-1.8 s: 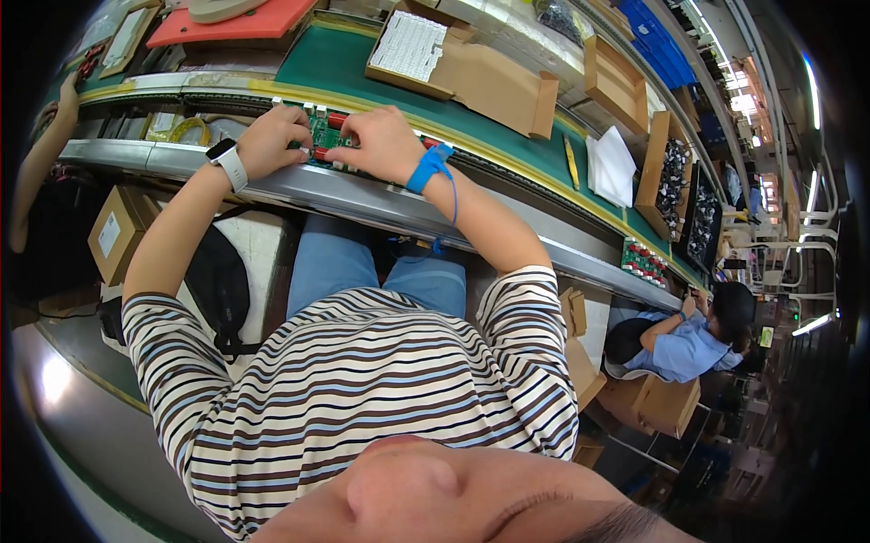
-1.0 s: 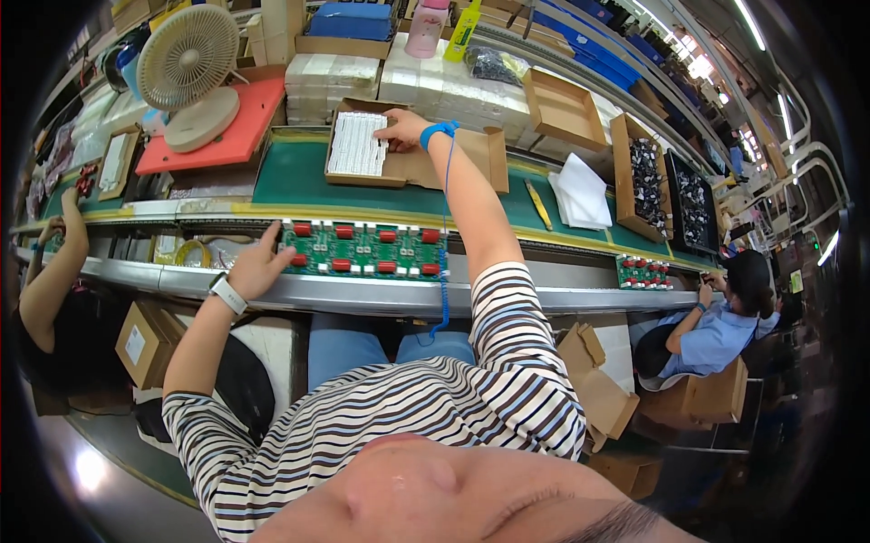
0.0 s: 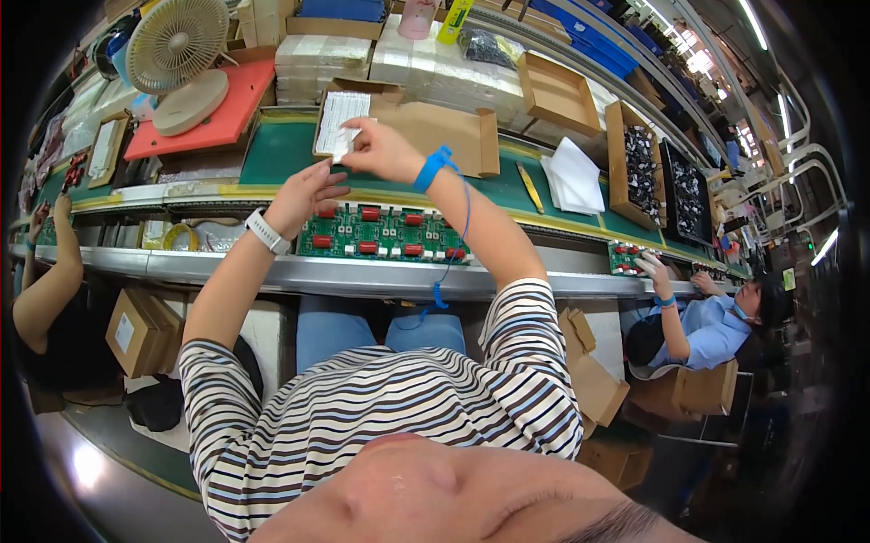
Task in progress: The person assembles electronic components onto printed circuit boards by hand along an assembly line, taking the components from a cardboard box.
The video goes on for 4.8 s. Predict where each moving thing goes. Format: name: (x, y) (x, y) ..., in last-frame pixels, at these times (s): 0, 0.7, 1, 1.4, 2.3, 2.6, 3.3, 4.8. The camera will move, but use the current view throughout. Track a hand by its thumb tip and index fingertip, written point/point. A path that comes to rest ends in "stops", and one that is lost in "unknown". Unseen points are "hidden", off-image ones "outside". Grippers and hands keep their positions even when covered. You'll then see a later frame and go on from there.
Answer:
green circuit board with red capacitors: (385, 233) (385, 233) (385, 233) (385, 233) (385, 233) (385, 233) (467, 240) (652, 262)
small white connectors: (345, 143) (322, 217) (303, 223) (300, 240) (295, 239) (288, 227) (355, 221) (372, 220)
left hand: (324, 166)/(336, 164) (317, 208)/(323, 214) (302, 226)/(307, 224) (298, 240)/(301, 232) (299, 244)/(305, 231) (292, 231)/(301, 212) (357, 230)/(372, 208) (378, 230)/(385, 221)
right hand: (347, 159)/(346, 131) (336, 221)/(332, 210) (331, 239)/(339, 222) (335, 241)/(342, 231) (335, 244)/(342, 237) (334, 247)/(344, 240) (358, 264)/(357, 261) (607, 226)/(605, 228)

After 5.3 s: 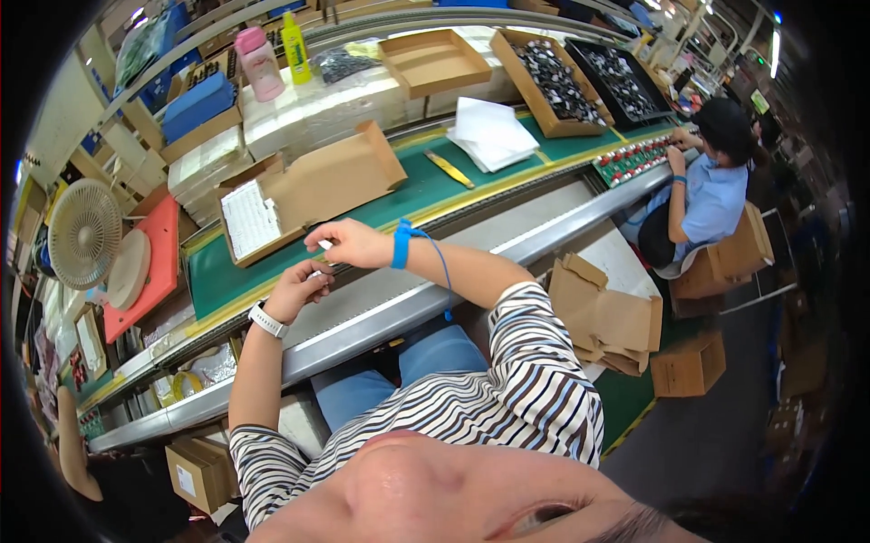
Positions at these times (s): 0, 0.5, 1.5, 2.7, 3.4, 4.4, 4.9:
small white connectors: (319, 266) (324, 274) (334, 275) (342, 271) (329, 273) stops
left hand: (327, 278)/(330, 273) (322, 271)/(327, 270) (334, 275)/(338, 253) (339, 275)/(344, 253) (324, 276)/(325, 254) stops
right hand: (326, 257)/(314, 247) (327, 262)/(324, 260) (340, 270)/(331, 262) (344, 282)/(326, 267) (336, 277)/(321, 264) stops

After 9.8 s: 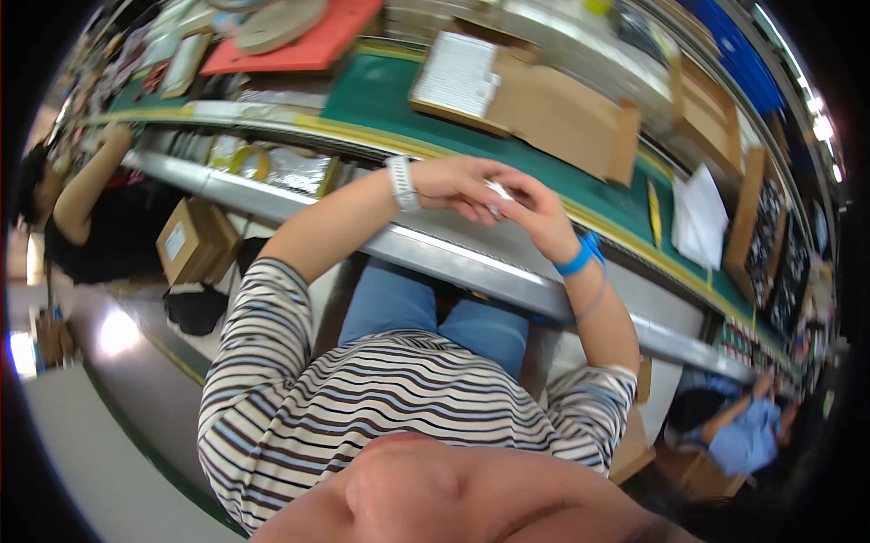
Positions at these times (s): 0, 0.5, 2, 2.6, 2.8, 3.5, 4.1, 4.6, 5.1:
small white connectors: (499, 194) (509, 191) (516, 186) stops
left hand: (506, 194)/(517, 182) (505, 179)/(520, 170) (511, 181)/(509, 192) (512, 179)/(508, 197) (511, 172)/(512, 198) (513, 186)/(516, 188) (511, 187)/(511, 177) (509, 188)/(513, 177) unknown
right hand: (505, 203)/(495, 185) (512, 198)/(506, 177) (513, 199)/(522, 177) (514, 202)/(520, 176) stops

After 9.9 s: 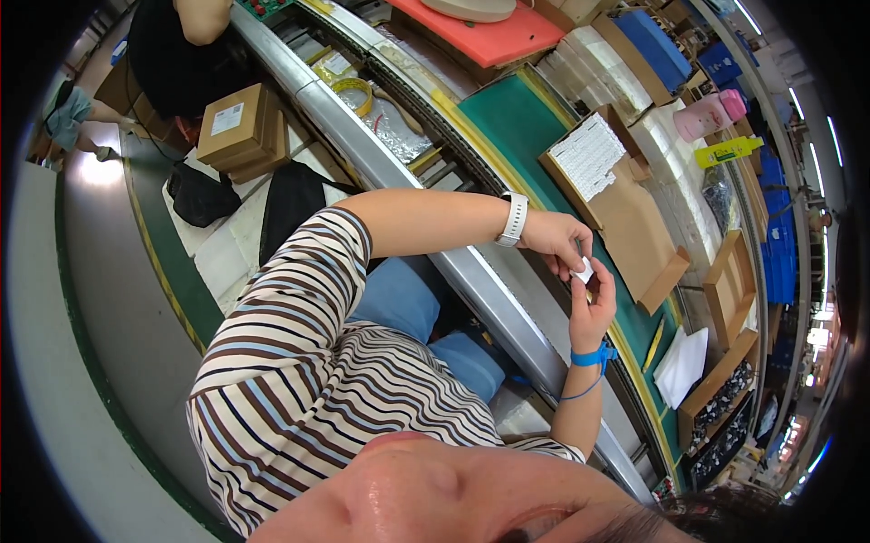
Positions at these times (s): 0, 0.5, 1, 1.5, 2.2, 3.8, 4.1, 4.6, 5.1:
small white connectors: (583, 270) (582, 271) (584, 270) (581, 270) (578, 268) (614, 257) (600, 256) (606, 261) (596, 247)
green circuit board with red capacitors: (261, 5) (261, 5) (261, 5) (261, 5) (261, 5) hidden (308, 31) (342, 56) (333, 64)
left hand: (582, 270)/(582, 262) (579, 273)/(583, 263) (581, 270)/(585, 260) (581, 269)/(581, 261) (577, 267)/(576, 260) (475, 128)/(489, 92) (340, 43)/(334, 23) (296, 34)/(295, 30) (299, 33)/(298, 29)
right hand: (577, 279)/(591, 260) (577, 278)/(590, 261) (579, 278)/(592, 260) (577, 279)/(591, 260) (575, 281)/(589, 261) (608, 258)/(612, 243) (601, 261)/(605, 247) stops

